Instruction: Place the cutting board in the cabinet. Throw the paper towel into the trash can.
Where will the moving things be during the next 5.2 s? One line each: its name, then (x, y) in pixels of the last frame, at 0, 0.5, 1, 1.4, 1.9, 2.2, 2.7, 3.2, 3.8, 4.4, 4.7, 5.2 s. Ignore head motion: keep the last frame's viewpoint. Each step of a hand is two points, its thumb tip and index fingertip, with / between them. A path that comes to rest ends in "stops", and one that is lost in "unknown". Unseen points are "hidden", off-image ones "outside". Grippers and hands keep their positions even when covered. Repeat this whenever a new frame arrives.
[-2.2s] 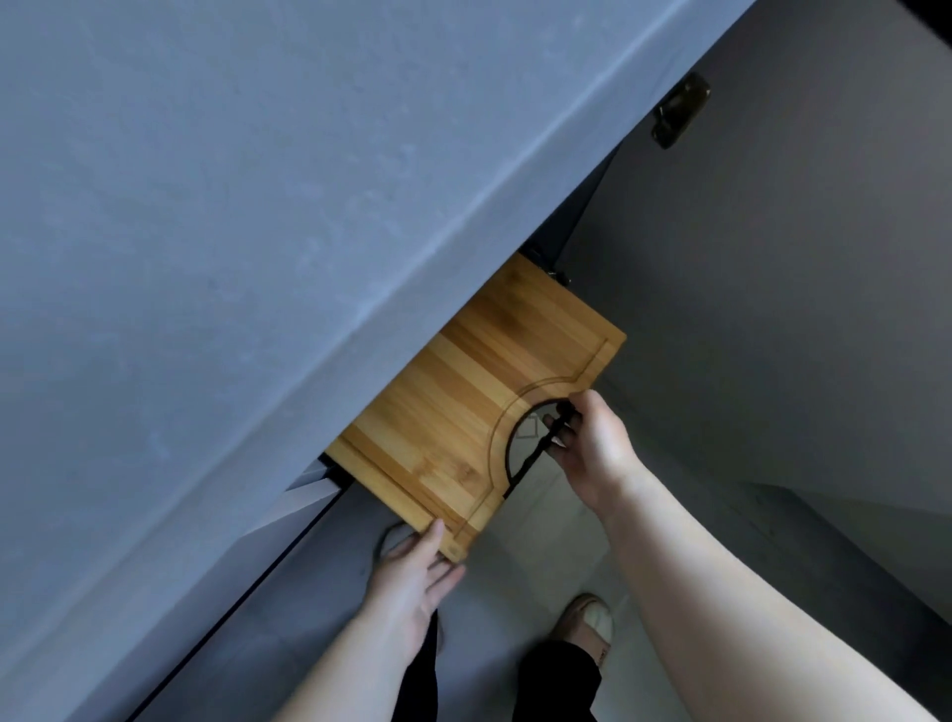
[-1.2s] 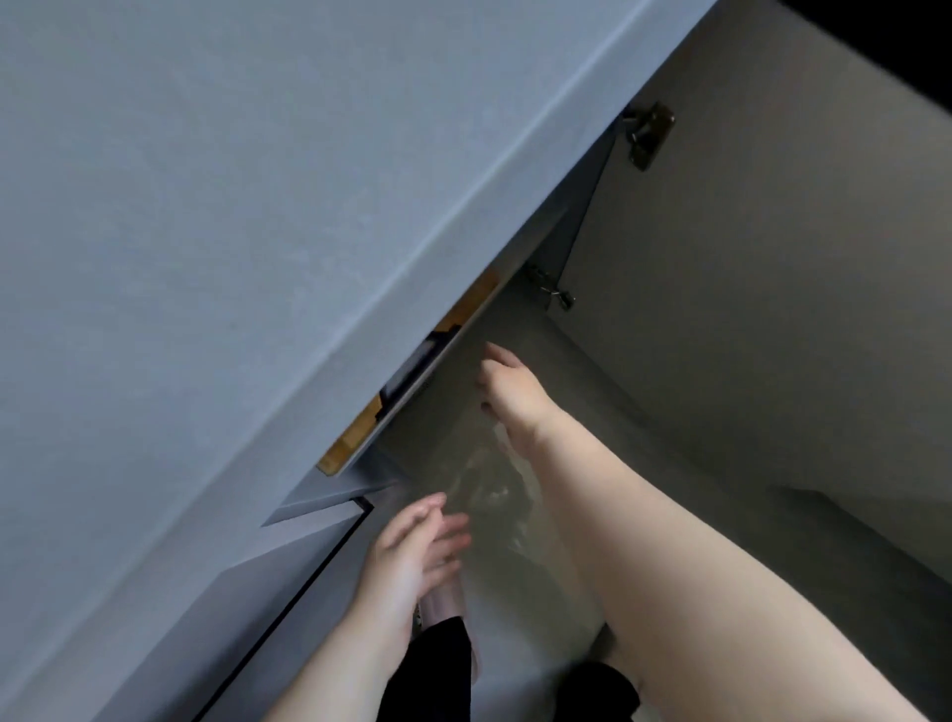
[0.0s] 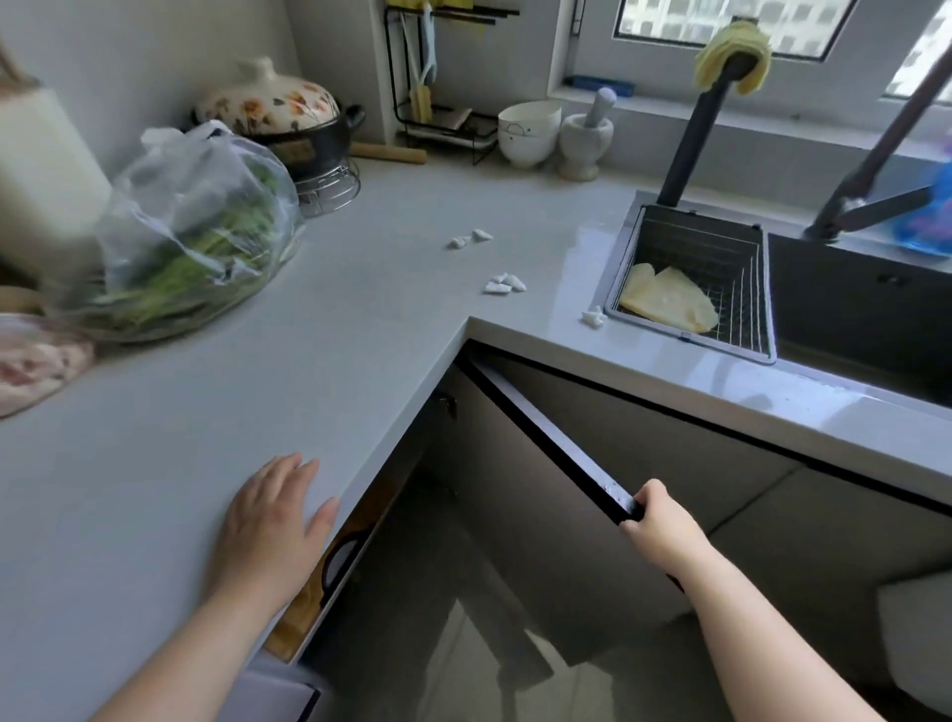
grey cabinet door: (550, 499) (447, 567) (409, 551) (432, 496) (432, 496) hidden hidden hidden hidden hidden hidden hidden
bunch of white paper towel scraps: (504, 284) (504, 284) (504, 284) (504, 284) (504, 284) (504, 284) (501, 271) (448, 245) (412, 241) (395, 210) (414, 208) (504, 216)
small white paper towel scraps: (470, 238) (470, 238) (470, 238) (470, 238) (470, 238) (470, 238) (470, 238) (470, 238) (470, 238) (459, 225) (421, 223) hidden
left hand: (326, 501)/(307, 461) (328, 535)/(321, 492) (335, 522)/(328, 527) (337, 533)/(325, 537) (368, 344)/(375, 338) (398, 250)/(431, 235) (406, 239)/(431, 227) (439, 236)/(464, 219) (400, 235)/(416, 213) (393, 194)/(403, 205) (415, 188)/(430, 198) (506, 201)/(517, 208)
right hand: (625, 519)/(635, 510) (426, 575)/(427, 567) (345, 587)/(326, 551) (405, 531)/(391, 515) (501, 329)/(495, 313) (501, 274)/(490, 252) (499, 258)/(486, 267) (447, 219)/(445, 234) (464, 206)/(462, 200) (453, 224)/(437, 214) (408, 228)/(411, 231) (601, 277)/(594, 270)

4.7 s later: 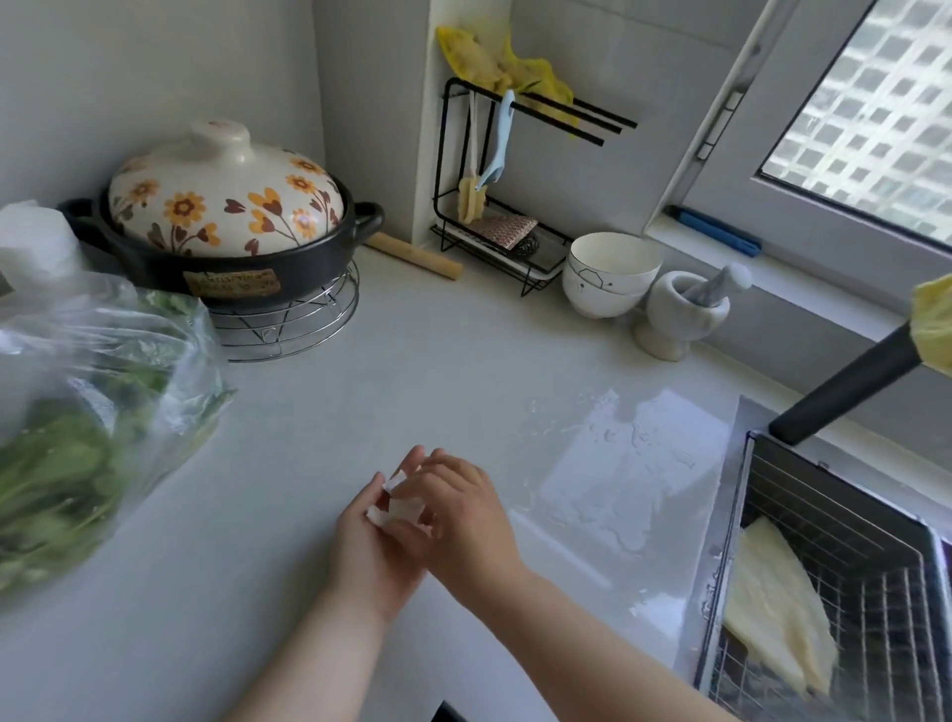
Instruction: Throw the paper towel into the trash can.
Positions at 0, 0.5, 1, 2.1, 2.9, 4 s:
bunch of white paper towel scraps: (390, 509) (559, 576) (730, 679) outside outside hidden
left hand: (400, 475)/(432, 451) (568, 560)/(582, 517) (753, 669)/(737, 604) outside outside unknown
right hand: (376, 514)/(384, 501) (704, 673)/(691, 639) outside outside outside unknown

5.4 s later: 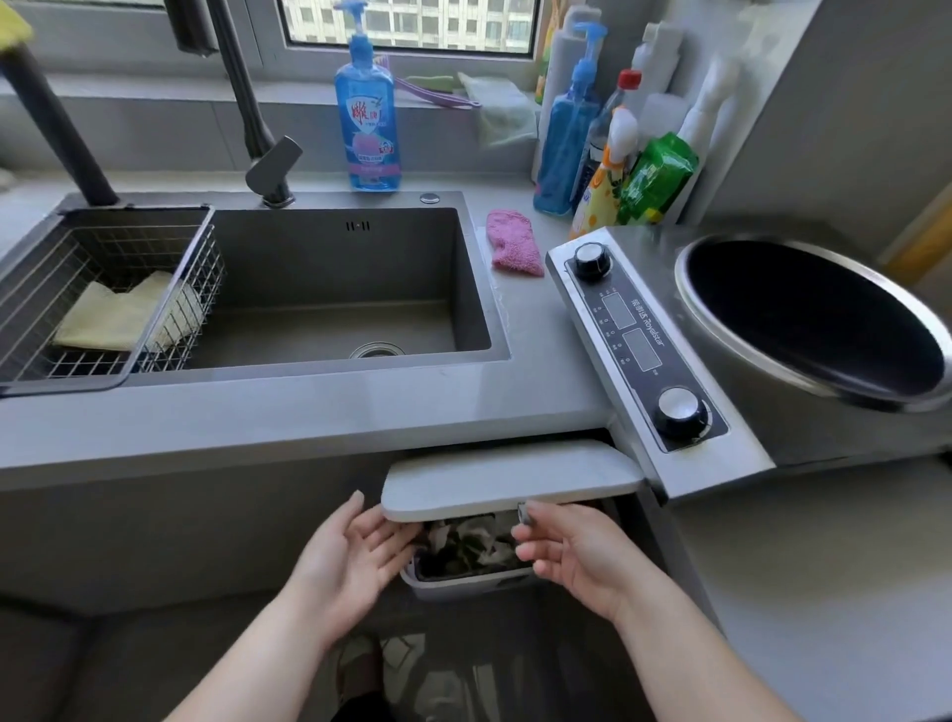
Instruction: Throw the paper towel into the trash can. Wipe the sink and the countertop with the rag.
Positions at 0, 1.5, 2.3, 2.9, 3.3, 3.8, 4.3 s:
white trash can lid: (510, 479) (467, 458) hidden hidden hidden hidden hidden
pink rag: (513, 243) (513, 243) (503, 234) (505, 220) (480, 200) (340, 194) (352, 206)
blue dish soap pump bottle: (369, 124) (369, 124) (369, 124) (369, 128) (342, 99) (309, 80) (314, 85)
left hand: (374, 493)/(414, 500) (345, 344)/(348, 349) (280, 217)/(285, 196) (371, 62)/(349, 37) (342, 33)/(335, 19) outside (308, 2)/outside
right hand: (522, 503)/(516, 518) (492, 376)/(483, 363) (480, 238)/(504, 217) (481, 219)/(500, 213) (466, 196)/(477, 183) (357, 191)/(347, 178) (372, 201)/(348, 188)

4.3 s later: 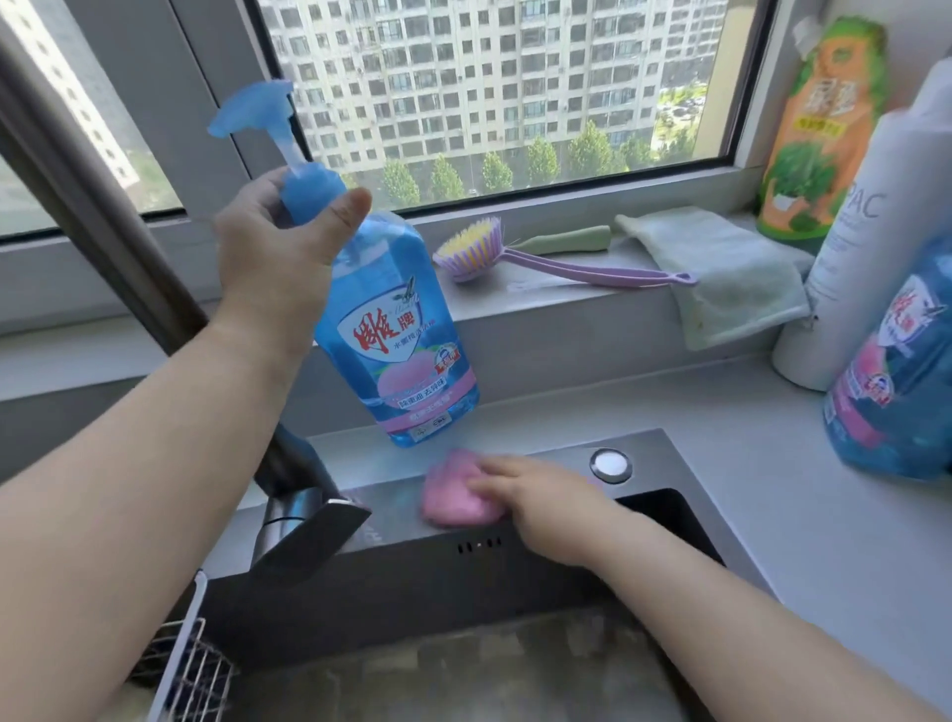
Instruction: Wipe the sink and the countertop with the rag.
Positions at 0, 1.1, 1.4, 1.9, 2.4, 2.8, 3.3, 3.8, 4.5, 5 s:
pink rag: (464, 491) (538, 442) (460, 473) (729, 398) (732, 438) (893, 529) outside outside hidden hidden
blue dish soap pump bottle: (384, 320) (373, 334) (364, 330) (429, 378) (455, 367) stops
left hand: (364, 177)/(337, 172) (349, 192)/(322, 187) (342, 184)/(324, 195) (424, 260)/(403, 248) (457, 249)/(435, 228) (516, 403)/(524, 333) outside unknown
right hand: (510, 500)/(457, 469) (561, 458)/(539, 420) (448, 470)/(429, 435) (763, 433)/(718, 393) (771, 464)/(719, 423) (934, 571)/(876, 492) outside outside unknown

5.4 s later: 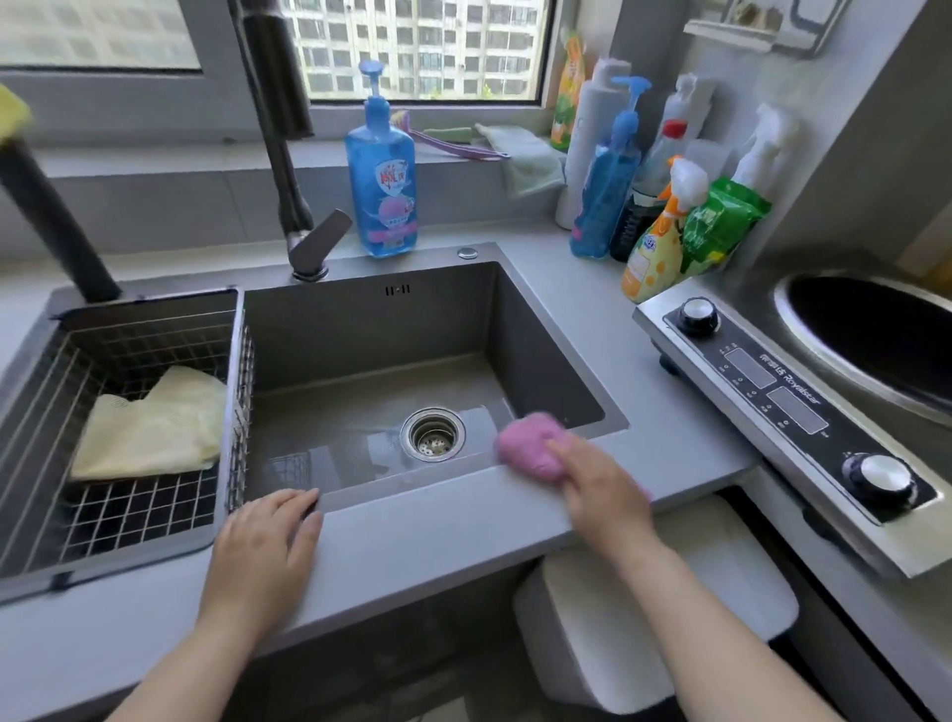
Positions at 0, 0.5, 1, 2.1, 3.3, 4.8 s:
pink rag: (535, 447) (342, 499) (259, 516) (90, 590) outside outside
left hand: (320, 516)/(315, 497) outside outside outside outside outside
right hand: (575, 474)/(549, 440) (367, 554)/(359, 514) (283, 563)/(275, 517) (109, 661)/(104, 603) outside outside

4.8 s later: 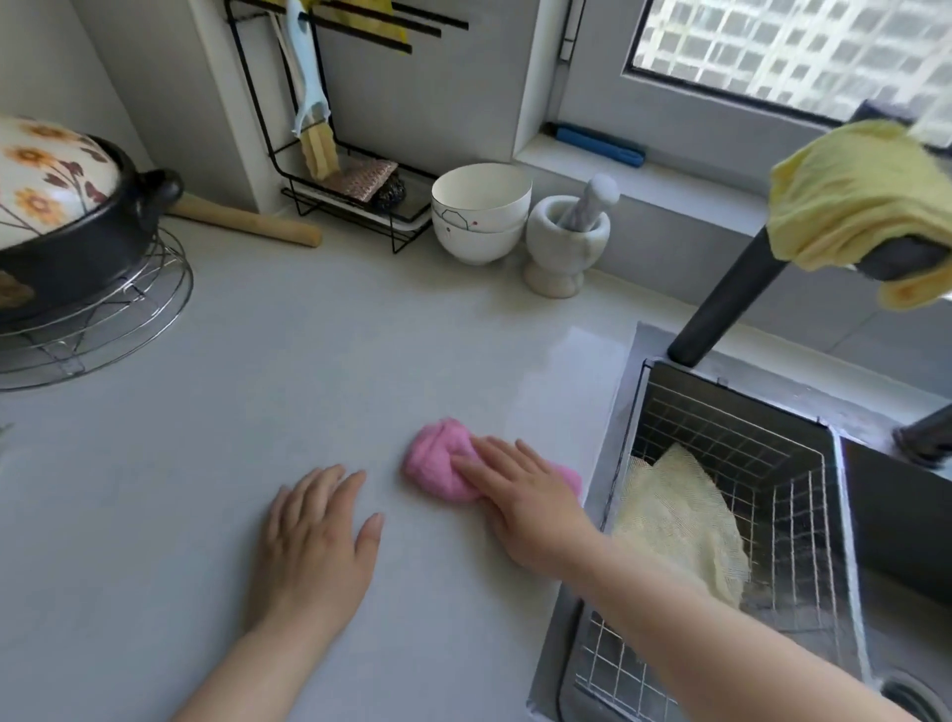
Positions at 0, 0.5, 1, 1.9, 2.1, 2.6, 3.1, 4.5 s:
pink rag: (451, 460) (519, 426) (486, 411) (605, 305) (595, 308) (585, 310) (641, 355) (859, 414)
left hand: (371, 490)/(340, 483) (384, 495)/(366, 474) (390, 480)/(368, 470) (483, 389)/(478, 381) (488, 371)/(479, 371) (482, 387)/(477, 378) (498, 388)/(492, 383) (638, 432)/(619, 416)
right hand: (486, 500)/(454, 460) (534, 463)/(526, 415) (497, 452)/(485, 402) (602, 325)/(604, 302) (591, 337)/(586, 309) (576, 336)/(573, 316) (677, 373)/(646, 356) (896, 458)/(855, 426)

